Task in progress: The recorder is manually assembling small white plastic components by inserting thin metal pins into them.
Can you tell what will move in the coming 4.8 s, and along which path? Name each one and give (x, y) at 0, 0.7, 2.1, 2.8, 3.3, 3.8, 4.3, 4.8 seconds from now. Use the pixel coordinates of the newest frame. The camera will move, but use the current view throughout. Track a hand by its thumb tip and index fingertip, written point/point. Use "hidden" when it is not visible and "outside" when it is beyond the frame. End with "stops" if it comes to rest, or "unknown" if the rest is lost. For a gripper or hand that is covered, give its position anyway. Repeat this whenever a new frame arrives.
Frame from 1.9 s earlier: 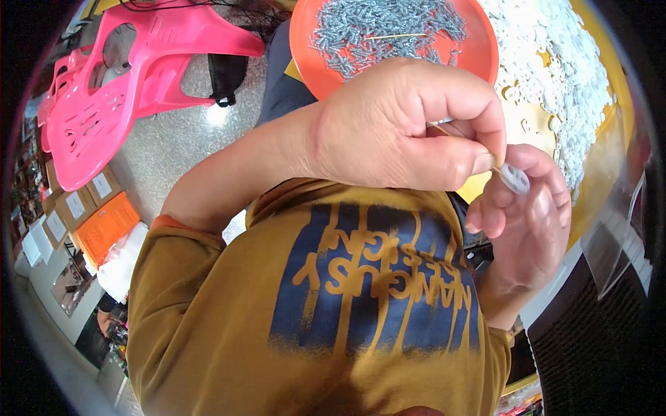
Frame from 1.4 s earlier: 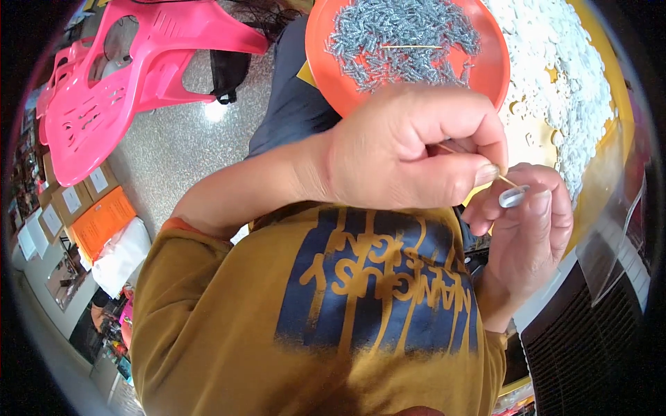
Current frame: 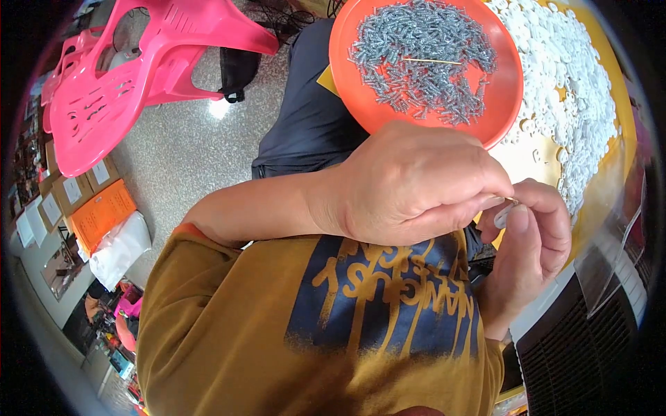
wooden toothpick: (499, 197) (479, 168) (456, 115) hidden hidden hidden (530, 184) (530, 184)
white oval cord lock shell: (505, 215) (504, 206) hidden (528, 205) (545, 221) (541, 225) (534, 218) (529, 237)
small metal spring: (515, 202) (512, 187) (481, 136) (534, 192) (550, 210) (547, 214) (540, 207) (535, 226)
white two-hole cord lock insert: hidden hidden hidden hidden hidden hidden (507, 181) (512, 216)
left hand: (479, 198)/(509, 188) (472, 184)/(499, 171) (474, 127)/(476, 120) (532, 187)/(533, 172) (527, 192)/(526, 187) (524, 182)/(526, 175) (511, 194)/(518, 180) (510, 229)/(524, 214)
right hand: (517, 211)/(513, 194) (512, 193)/(509, 181) (489, 141)/(487, 127) (540, 196)/(535, 187) (555, 216)/(553, 212) (550, 221)/(548, 216) (544, 211)/(542, 208) (536, 229)/(536, 219)

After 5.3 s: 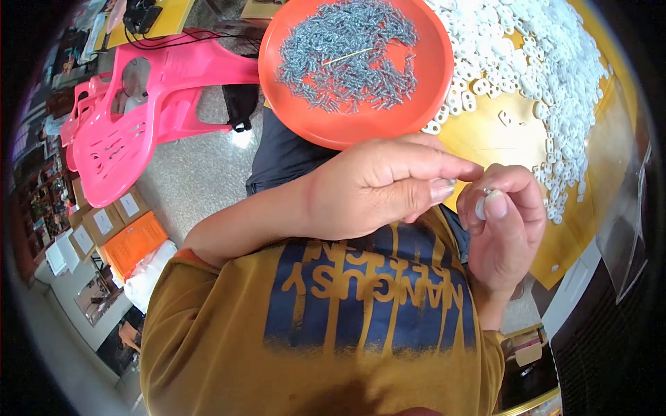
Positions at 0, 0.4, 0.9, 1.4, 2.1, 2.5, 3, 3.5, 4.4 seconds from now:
white oval cord lock shell: (482, 207) (477, 207) (475, 208) hidden hidden hidden (447, 118) (404, 117) (417, 121)
small metal spring: (486, 191) (482, 191) (478, 191) (473, 191) (463, 186) (446, 153) (415, 104) (406, 111) (391, 123)
white two-hole cord lock insert: (451, 182) (469, 193) (463, 184) (462, 190) (459, 179) (461, 171) (389, 99) (359, 97) (369, 118)
left hand: (441, 189)/(475, 169) (453, 202)/(467, 177) (449, 180)/(457, 163) (446, 185)/(457, 172) (446, 175)/(454, 163) (445, 166)/(452, 153) (370, 90)/(378, 78) (335, 88)/(354, 78) (347, 110)/(360, 92)
right hand: (496, 191)/(488, 189) (486, 194)/(486, 186) (481, 198)/(483, 187) (470, 199)/(478, 190) (466, 193)/(469, 189) (468, 181)/(472, 174) (444, 130)/(451, 94) (402, 135)/(414, 98) (420, 143)/(427, 105)

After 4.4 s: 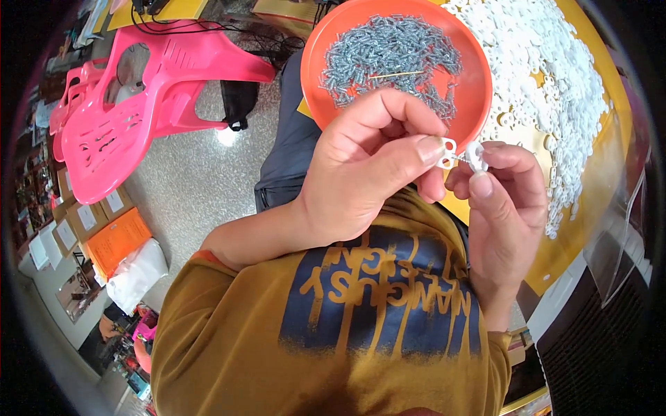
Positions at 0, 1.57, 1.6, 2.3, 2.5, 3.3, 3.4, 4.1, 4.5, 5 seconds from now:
white oval cord lock shell: (476, 157) (481, 178) (481, 178) (477, 177) (480, 173) (483, 171) (484, 172) (490, 187) (489, 193) (487, 199)
small metal spring: (459, 158) (466, 174) (466, 174) hidden hidden hidden hidden hidden hidden hidden
white two-hole cord lock insert: (446, 153) (452, 169) (452, 169) (464, 171) (468, 171) (470, 176) (471, 178) (478, 196) (478, 202) (478, 207)
left hand: (428, 141)/(439, 126) (440, 155)/(452, 147) (440, 155)/(453, 147) (450, 164)/(462, 151) (453, 167)/(462, 151) (458, 191)/(470, 149) (458, 189)/(473, 146) (460, 200)/(483, 161) (463, 211)/(483, 168) (456, 215)/(478, 179)
right hand: (478, 178)/(484, 144) (463, 203)/(486, 153) (462, 203)/(485, 154) (459, 196)/(483, 152) (467, 193)/(488, 146) (485, 193)/(483, 140) (490, 190)/(488, 143) (479, 213)/(496, 170) (476, 221)/(493, 175) (484, 220)/(492, 175)

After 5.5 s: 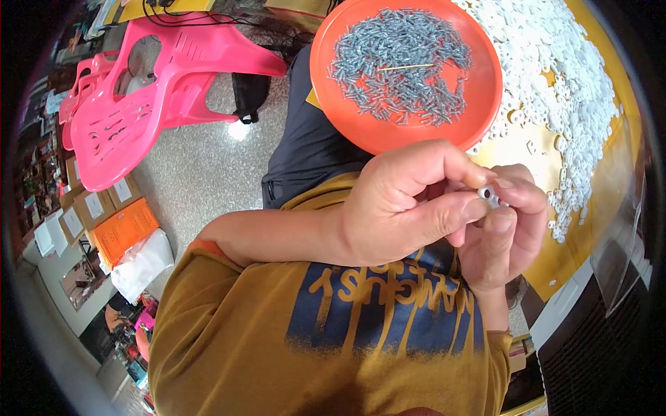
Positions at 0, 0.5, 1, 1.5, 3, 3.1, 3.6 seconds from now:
white oval cord lock shell: (490, 197) (498, 198) (476, 175) (494, 184) hidden hidden hidden
left hand: (467, 214)/(485, 186) (470, 212)/(490, 182) (464, 175)/(473, 161) (488, 180)/(491, 169) (548, 143)/(552, 136) (544, 147)/(548, 140) (529, 149)/(530, 144)
right hand: (499, 219)/(500, 185) (505, 221)/(509, 179) (548, 324)/(578, 279) unknown

